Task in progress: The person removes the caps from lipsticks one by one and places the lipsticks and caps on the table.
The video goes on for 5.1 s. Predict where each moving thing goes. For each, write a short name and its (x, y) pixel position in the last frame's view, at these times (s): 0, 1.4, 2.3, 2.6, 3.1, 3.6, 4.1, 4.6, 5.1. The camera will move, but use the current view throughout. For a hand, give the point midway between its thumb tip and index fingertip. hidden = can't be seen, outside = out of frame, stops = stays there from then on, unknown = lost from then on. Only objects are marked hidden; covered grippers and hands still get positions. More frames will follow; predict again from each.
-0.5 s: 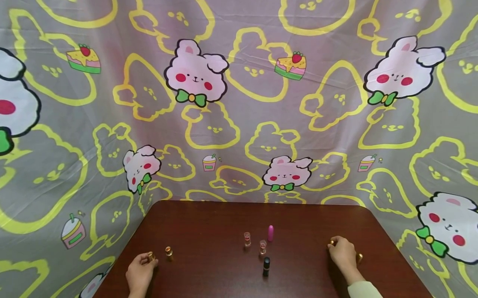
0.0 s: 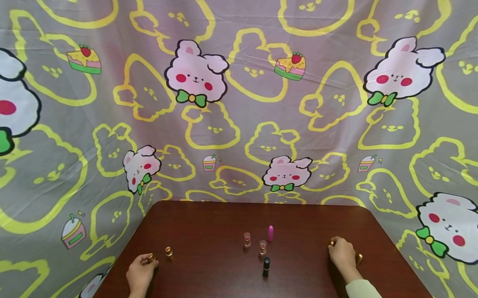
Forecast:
right hand: (332, 245) (332, 246) (316, 230) (298, 228) (280, 230) (272, 231) (270, 231) (271, 231) (275, 227)

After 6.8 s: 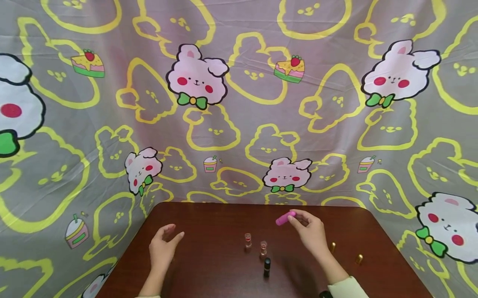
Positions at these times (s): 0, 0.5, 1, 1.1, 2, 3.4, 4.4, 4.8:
pink lipstick body: (281, 221) (278, 217) (276, 215) (275, 214) (270, 211) (263, 213) (262, 217) (262, 217)
pink lipstick cap: (290, 215) (289, 213) (289, 211) (289, 211) (284, 210) (278, 213) stops
left hand: (178, 230) (204, 222) (227, 216) (230, 216) (252, 214) (266, 213) (265, 217) (265, 218)
right hand: (290, 216) (289, 213) (289, 211) (289, 211) (285, 210) (279, 212) stops

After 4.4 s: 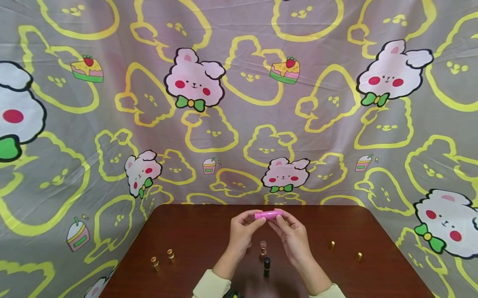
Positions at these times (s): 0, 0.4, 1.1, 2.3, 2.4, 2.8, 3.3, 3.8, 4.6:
pink lipstick body: (261, 216) (261, 217) (260, 218) (241, 220) (240, 221) (232, 222) (221, 227) (211, 230) (205, 236)
pink lipstick cap: (275, 214) (275, 215) (275, 216) (295, 217) (296, 217) (304, 220) (319, 229) (334, 238) (342, 247)
left hand: (263, 217) (263, 217) (262, 218) (242, 221) (240, 221) (232, 221) (222, 227) (214, 230) (207, 237)
right hand: (275, 213) (274, 214) (275, 215) (295, 216) (296, 216) (305, 220) (320, 228) (335, 235) (344, 247)

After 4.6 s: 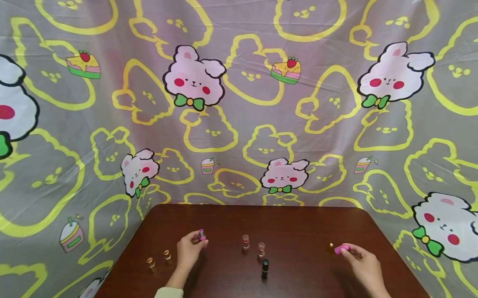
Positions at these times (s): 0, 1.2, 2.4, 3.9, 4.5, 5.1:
pink lipstick cap: (341, 249) (341, 261) (340, 264) stops
left hand: (205, 238) (200, 243) (197, 245) stops
right hand: (343, 249) (340, 263) (339, 267) (341, 266) (331, 253) (292, 257)

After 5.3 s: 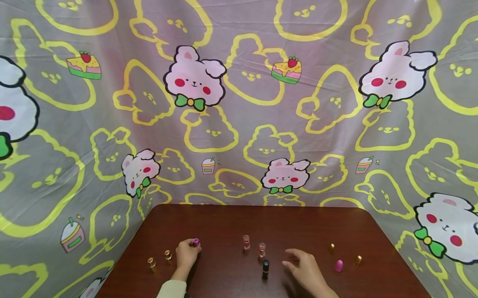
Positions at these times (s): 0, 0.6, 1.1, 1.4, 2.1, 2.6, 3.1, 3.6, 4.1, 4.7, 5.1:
black lipstick body: (265, 274) (265, 274) (265, 274) (265, 274) (267, 272) (269, 267) (273, 259) (273, 245) (273, 232) (270, 221) (267, 215)
black lipstick cap: (266, 264) (266, 264) (267, 264) (266, 264) (269, 262) (273, 258) (279, 251) (284, 238) (286, 228) (287, 220) (285, 215)
left hand: (198, 246) (198, 246) (198, 246) (198, 246) (198, 246) (198, 246) (197, 242) (197, 232) (208, 223) (231, 220) (242, 219)
right hand: (283, 259) (265, 266) (263, 265) (263, 266) (266, 265) (270, 260) (276, 252) (283, 239) (286, 227) (287, 219) (284, 214)

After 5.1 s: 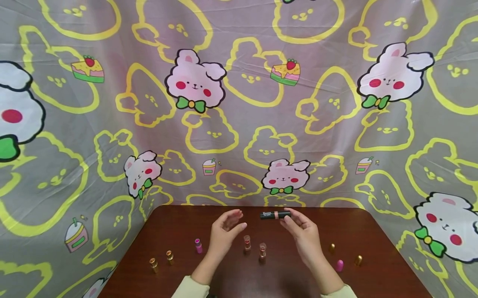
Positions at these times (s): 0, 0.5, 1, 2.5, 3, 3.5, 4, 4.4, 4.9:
black lipstick body: (267, 215) (263, 211) (261, 212) (258, 217) (259, 218) (257, 219) (256, 220) (254, 221) (249, 220)
black lipstick cap: (285, 214) (281, 211) (278, 212) (275, 216) (276, 217) stops
left hand: (242, 218) (252, 217) (257, 215) (258, 217) (260, 219) (258, 219) (257, 220) (254, 220) (247, 220)
right hand: (284, 214) (280, 211) (277, 212) (274, 216) (275, 217) (273, 218) (273, 219) (273, 220) (277, 221)

